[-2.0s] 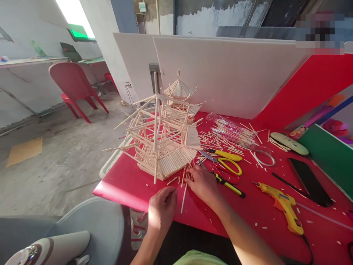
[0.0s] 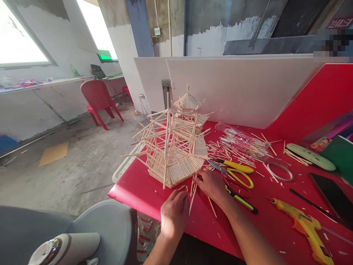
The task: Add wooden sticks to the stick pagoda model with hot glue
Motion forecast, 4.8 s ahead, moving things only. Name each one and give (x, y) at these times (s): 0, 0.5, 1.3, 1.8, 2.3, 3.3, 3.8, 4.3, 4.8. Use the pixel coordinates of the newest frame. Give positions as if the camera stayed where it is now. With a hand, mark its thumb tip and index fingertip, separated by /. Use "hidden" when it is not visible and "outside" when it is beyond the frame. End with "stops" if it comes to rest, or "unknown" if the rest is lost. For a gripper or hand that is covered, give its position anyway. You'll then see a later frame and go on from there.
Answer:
short wooden stick: hidden (198, 191) (193, 195) (187, 196) (182, 197) (168, 182) stops
left hand: (186, 196)/(191, 197) (197, 190)/(196, 191) (197, 197)/(194, 198) (188, 195)/(186, 199) (179, 193)/(179, 194) (170, 186)/(172, 198) (171, 189)/(172, 190) (170, 190)/(171, 197) (169, 189)/(171, 192)
right hand: (199, 177)/(198, 179) (201, 186)/(197, 186) (216, 179)/(215, 182) (192, 204)/(189, 200) (189, 203)/(184, 199) (174, 183)/(168, 180) (172, 185)/(166, 178) stops

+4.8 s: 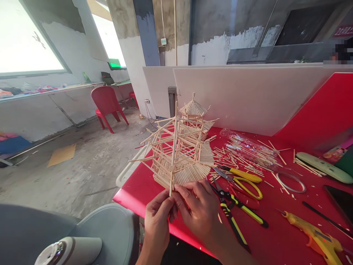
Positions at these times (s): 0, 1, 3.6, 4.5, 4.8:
short wooden stick: (174, 188) (173, 194) (204, 197) (184, 189) (177, 186)
left hand: (176, 196)/(177, 199) (178, 200)/(177, 199) (207, 200)/(201, 203) (175, 199)/(176, 198) (175, 198)/(176, 193)
right hand: (178, 193)/(175, 186) (204, 207)/(199, 197) (218, 213)/(214, 200) (197, 188)/(190, 183) (183, 184)/(177, 182)

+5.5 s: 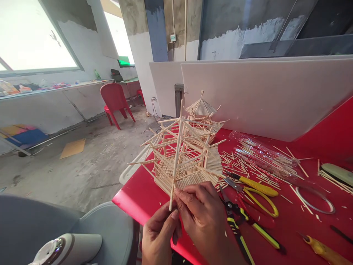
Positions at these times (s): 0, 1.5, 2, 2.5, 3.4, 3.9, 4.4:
yellow hot glue gun: (330, 254) (330, 254) (341, 248) (238, 192) (210, 183) (209, 181) (207, 181)
short wooden stick: (174, 191) (254, 241) (227, 227) (180, 208) (167, 193) (165, 193) (164, 194)
left hand: (177, 213)/(177, 203) (266, 244)/(245, 234) (240, 238)/(226, 237) (184, 218)/(182, 226) (171, 194)/(165, 195) (168, 193)/(163, 197) (168, 193)/(163, 200)
right hand: (180, 195)/(175, 191) outside/(340, 261) outside/(330, 259) (222, 211)/(240, 205) (215, 195)/(221, 182) (216, 194)/(218, 183) (216, 194)/(216, 183)

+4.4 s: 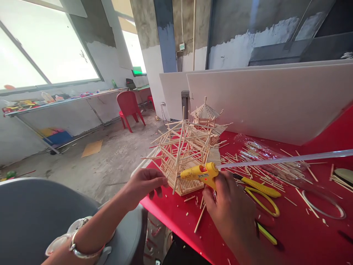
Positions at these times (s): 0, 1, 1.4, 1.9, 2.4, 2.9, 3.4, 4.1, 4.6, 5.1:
yellow hot glue gun: (205, 174) (206, 178) (208, 177) (298, 222) (268, 212) stops
short wooden stick: (168, 181) (170, 182) (170, 182) (190, 210) (203, 211) (185, 211) (185, 190) (177, 181) stops
left hand: (171, 180)/(167, 186) (174, 180)/(169, 187) (173, 180)/(170, 186) (193, 216)/(187, 222) (206, 217)/(202, 221) (186, 213)/(186, 225) (176, 197)/(181, 201) (177, 195)/(184, 196) (177, 194)/(184, 197) (177, 195)/(182, 204)
right hand: (211, 184)/(212, 175) (215, 189)/(214, 180) (204, 187)/(215, 177) (291, 232)/(295, 236) (279, 219)/(279, 227) (187, 217)/(182, 203) (184, 194)/(179, 183) (179, 186)/(175, 180) (179, 187)/(180, 184) (179, 187)/(177, 184)

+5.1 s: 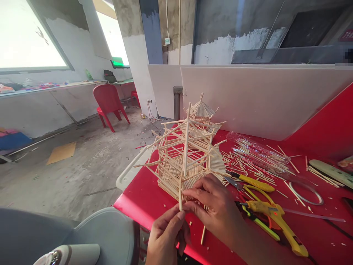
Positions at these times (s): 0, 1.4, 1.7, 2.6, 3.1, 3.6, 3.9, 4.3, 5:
left hand: (185, 211)/(190, 219) (196, 227)/(187, 207) (196, 227)/(187, 206) (191, 230)/(183, 204) (195, 229)/(185, 202) (191, 231)/(183, 205) (182, 220)/(182, 206) (181, 212)/(180, 209) (180, 208)/(179, 209)
right hand: (186, 200)/(183, 196) (191, 200)/(187, 201) (190, 199)/(182, 196) (193, 203)/(185, 197) (191, 201)/(185, 198) (193, 202)/(185, 198) (193, 200)/(192, 204) (192, 204)/(188, 203) (189, 201)/(185, 198)

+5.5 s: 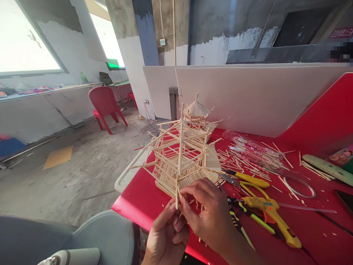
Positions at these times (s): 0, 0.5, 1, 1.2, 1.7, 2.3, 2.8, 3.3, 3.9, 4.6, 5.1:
left hand: (176, 208)/(175, 208) (175, 207)/(176, 206) (175, 207)/(177, 204) (175, 207)/(178, 203) (175, 207)/(177, 204) (175, 207)/(177, 204) (176, 212)/(179, 205) (226, 245)/(221, 242) (245, 241)/(243, 258) (206, 220)/(208, 226) (193, 215)/(193, 223)
right hand: (186, 198)/(181, 196) (186, 198)/(179, 194) (186, 199)/(178, 192) (185, 199)/(178, 192) (185, 198)/(178, 191) (186, 198)/(178, 191) (191, 193)/(192, 197) (230, 218)/(230, 229) (261, 245)/(242, 251) (244, 218)/(245, 222) (213, 206)/(210, 207)

